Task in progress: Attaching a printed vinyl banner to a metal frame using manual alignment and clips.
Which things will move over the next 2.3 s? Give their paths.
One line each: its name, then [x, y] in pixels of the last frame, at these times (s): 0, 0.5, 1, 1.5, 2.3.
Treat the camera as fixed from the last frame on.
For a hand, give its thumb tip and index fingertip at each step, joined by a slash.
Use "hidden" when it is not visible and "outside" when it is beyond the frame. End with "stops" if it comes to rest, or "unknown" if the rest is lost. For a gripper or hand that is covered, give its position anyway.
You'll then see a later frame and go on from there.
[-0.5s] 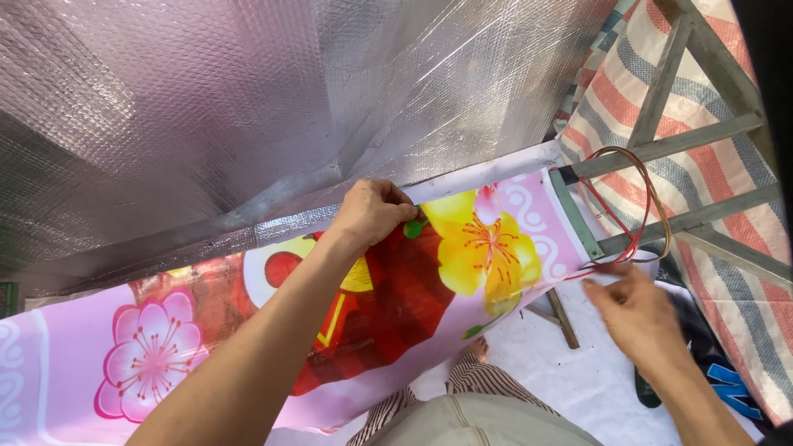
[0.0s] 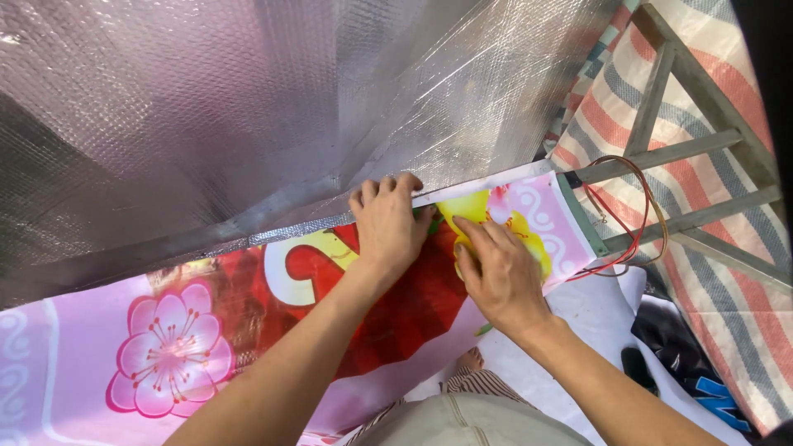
left hand: [427, 213]/[418, 193] [442, 237]/[435, 205] [447, 236]/[439, 202] [212, 248]/[152, 217] [108, 281]/[77, 311]
right hand: [462, 248]/[454, 219] [466, 238]/[454, 214] [470, 234]/[458, 209] stops

